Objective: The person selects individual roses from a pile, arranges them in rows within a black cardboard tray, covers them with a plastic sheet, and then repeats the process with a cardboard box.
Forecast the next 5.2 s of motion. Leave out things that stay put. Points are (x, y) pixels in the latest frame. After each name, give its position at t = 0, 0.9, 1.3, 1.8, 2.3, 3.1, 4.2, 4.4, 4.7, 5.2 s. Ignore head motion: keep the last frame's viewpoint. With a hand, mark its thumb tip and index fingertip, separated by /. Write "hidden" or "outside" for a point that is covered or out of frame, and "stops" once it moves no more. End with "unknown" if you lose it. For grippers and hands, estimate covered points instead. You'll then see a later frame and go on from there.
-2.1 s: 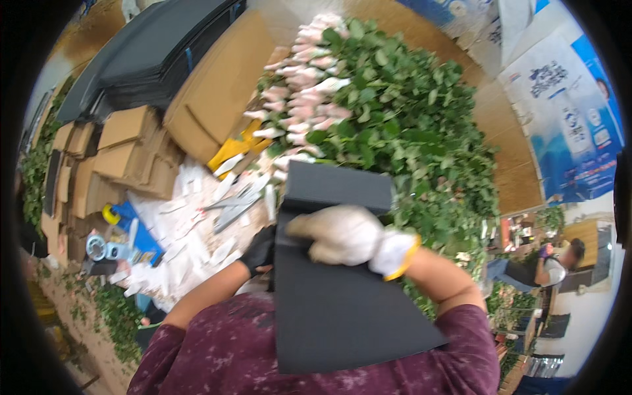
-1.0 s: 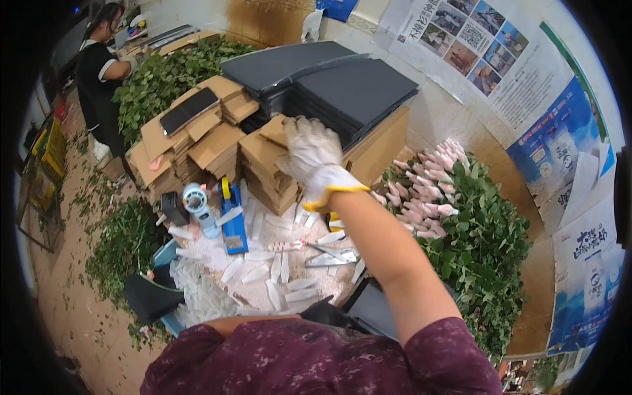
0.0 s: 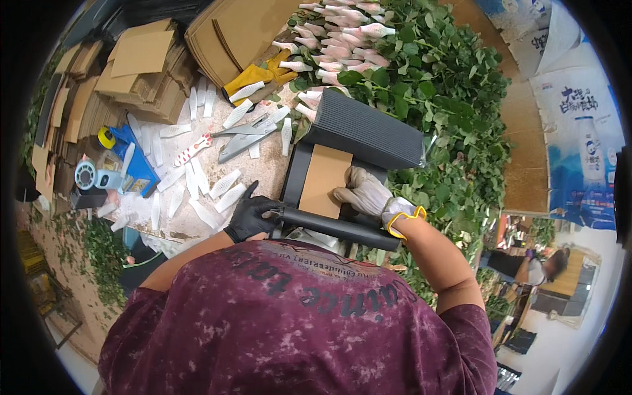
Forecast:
pink rose with leafy stem: hidden (426, 103) (397, 192) (351, 209) (349, 217) (365, 214) stops
white foam net sleeve: hidden hidden (316, 158) (304, 197) (235, 169) hidden hidden hidden hidden hidden
bunch of pink roses: hidden hidden hidden hidden hidden hidden (411, 94) (394, 103) (444, 116) (438, 87)
left hand: (276, 221)/(285, 204) (295, 216)/(317, 195) (301, 207)/(316, 180) (232, 168)/(241, 147) (229, 188)/(239, 162) (302, 222)/(315, 211) (320, 87)/(328, 80) (344, 93)/(353, 86) (327, 102)/(337, 91) (412, 78)/(417, 69)
right hand: (334, 192)/(345, 189) (438, 108)/(433, 100) (439, 218)/(439, 204) (332, 211)/(325, 210) (334, 216)/(336, 212) (415, 205)/(411, 201) (388, 85)/(387, 70) (375, 107)/(379, 84) (432, 118)/(431, 105) (427, 90)/(434, 55)

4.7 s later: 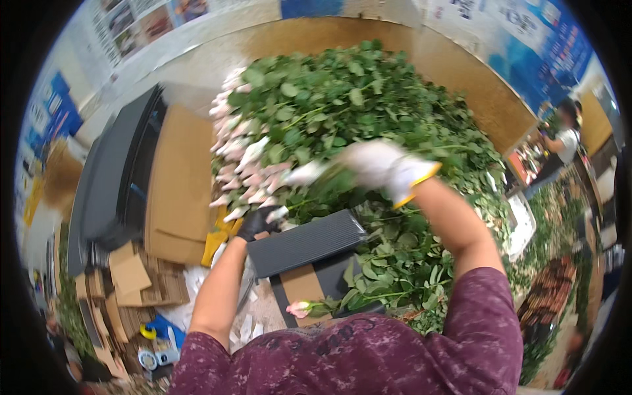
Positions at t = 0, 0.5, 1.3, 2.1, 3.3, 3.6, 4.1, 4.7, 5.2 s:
bunch of pink roses: (360, 166) (322, 160) (313, 91) (384, 2) outside outside (347, 3) (319, 32) (548, 19)
pink rose in white net sleeve: hidden hidden hidden hidden (290, 106) (247, 155) (244, 146) (277, 187) hidden
left hand: (278, 222)/(279, 206) (293, 180)/(299, 158) (268, 170)/(267, 149) (285, 149)/(274, 116) (232, 113)/(230, 112) (185, 165)/(196, 169) (196, 195)/(193, 175) (257, 198)/(249, 178) (256, 194)/(252, 178)
right hand: (351, 178)/(343, 167) (316, 173)/(294, 139) (291, 98)/(270, 88) outside outside outside (312, 3)/outside (305, 28)/outside (518, 42)/(525, 28)

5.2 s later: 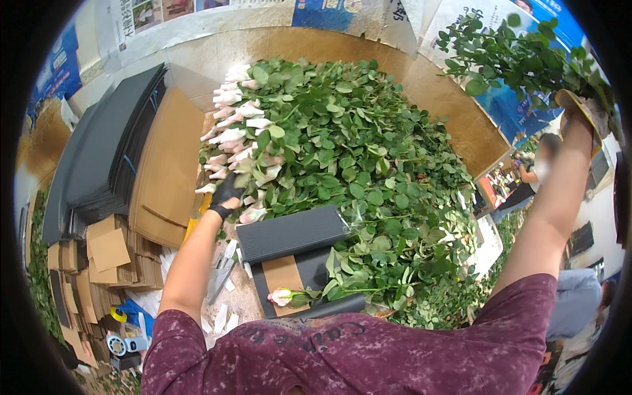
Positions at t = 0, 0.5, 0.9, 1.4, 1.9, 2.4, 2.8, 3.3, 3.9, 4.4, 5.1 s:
bunch of pink roses: (533, 64) (327, 175) (297, 212) (279, 244) (257, 245) (230, 241) (285, 188) (333, 271) (314, 281) (311, 275) (308, 274)
left hand: (247, 185)/(244, 169) (226, 146)/(224, 135) (227, 283)/(217, 276) (220, 335)/(210, 306) (204, 357)/(192, 362) (217, 302)/(207, 294) (264, 298)/(266, 283) (294, 311)/(298, 296) (290, 304)/(293, 283) (290, 304)/(288, 283) (284, 282)/(287, 263)
right hand: (503, 81)/(511, 70) (332, 209)/(304, 162) (288, 228)/(285, 201) (277, 252)/(269, 236) (257, 252)/(244, 237) (256, 268)/(222, 243) (283, 162)/(264, 154) (332, 279)/(323, 267) (317, 285)/(295, 267) (317, 275)/(295, 259) (306, 260)/(298, 251)

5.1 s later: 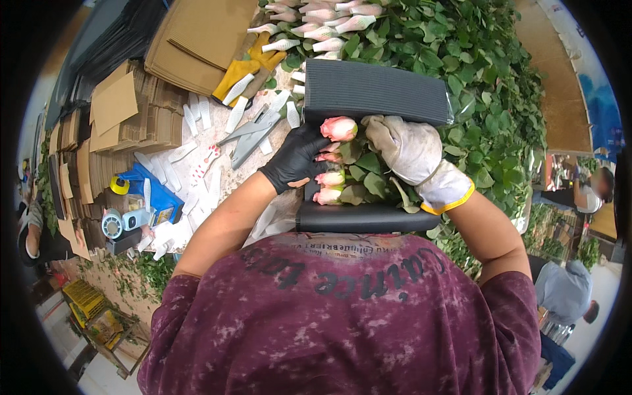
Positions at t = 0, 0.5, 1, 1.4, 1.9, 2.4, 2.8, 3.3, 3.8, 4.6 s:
bunch of pink roses: (370, 158) (364, 162) (358, 159) (358, 161) (359, 159) (361, 154) (361, 154) (354, 165) (349, 160) (353, 157)
left hand: (335, 160)/(345, 136) (333, 177)/(340, 155) (331, 172)/(340, 143) (332, 173)/(342, 145) (335, 173)/(343, 145) (331, 196)/(337, 157) (332, 202)/(340, 166) (323, 192)/(333, 163) (322, 176)/(326, 153) (334, 176)/(339, 148)
right hand: (376, 139)/(369, 124) (367, 140)/(360, 130) (361, 155)/(367, 144) (357, 161)/(363, 155) (352, 176)/(338, 173) (354, 185)/(351, 178) (356, 187)/(359, 179) (338, 142)/(321, 139) (346, 145)/(345, 136) (360, 138)/(359, 130)

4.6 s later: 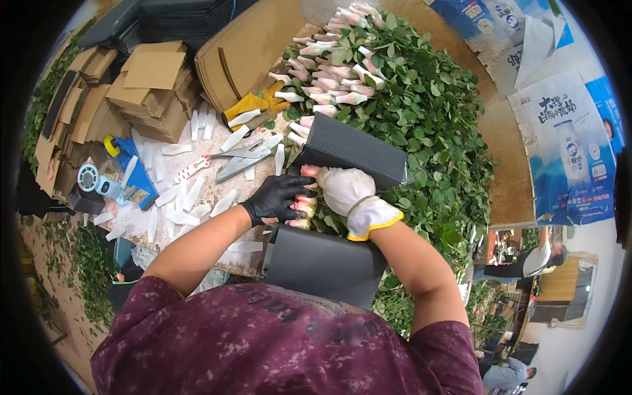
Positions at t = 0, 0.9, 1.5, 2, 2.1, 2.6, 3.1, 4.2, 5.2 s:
black corrugated wrapping sheet: (334, 212) (333, 189) (323, 217) (333, 191) (333, 186) (343, 186) (346, 189) (347, 170) (347, 170)
small brown cardboard piece: (154, 70) (154, 70) (154, 70) (357, 208) (330, 205) (323, 200) (326, 183) stops
pink rose in white net sleeve: hidden hidden hidden hidden hidden hidden (374, 168) (345, 232) (355, 227)
left hand: (301, 211)/(310, 190) (298, 193)/(303, 180) (307, 183)/(312, 180) (304, 171)/(314, 164) (304, 168)/(307, 165) (295, 199)/(296, 184) (301, 192)/(311, 153) (286, 229)/(299, 216) (292, 227)/(305, 213)
right hand: (332, 182)/(331, 177) (322, 205)/(310, 178) (157, 89)/(149, 67) (359, 207)/(343, 199) (339, 201)/(338, 202) (325, 198)/(332, 200) (340, 194)/(338, 191) (434, 141)/(431, 139) (401, 145)/(402, 139)

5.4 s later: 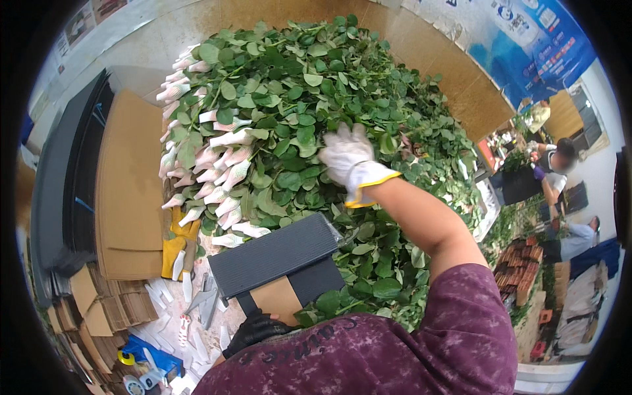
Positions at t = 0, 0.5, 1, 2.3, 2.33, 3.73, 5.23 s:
pink rose in white net sleeve: (331, 306) (331, 321) (327, 326) (324, 318) (319, 318) (304, 312) (325, 320)
pink rose in white net sleeve: (326, 150) (403, 197) (336, 299) (319, 295) (314, 295) (298, 286) (333, 300)
bunch of pink roses in white net sleeves: hidden hidden hidden (279, 112) (267, 112) (293, 187) (309, 160)
left hand: (284, 329)/(286, 310) (284, 335)/(282, 307) (285, 342)/(292, 321) (278, 329)/(273, 303) (276, 328)/(270, 302) (256, 320)/(252, 295) (276, 343)/(274, 319)
right hand: (345, 165)/(343, 154) (474, 196)/(463, 189) (326, 210)/(313, 205) (266, 117)/(270, 98) (246, 111)/(252, 101) (248, 202)/(239, 190) (320, 184)/(300, 147)

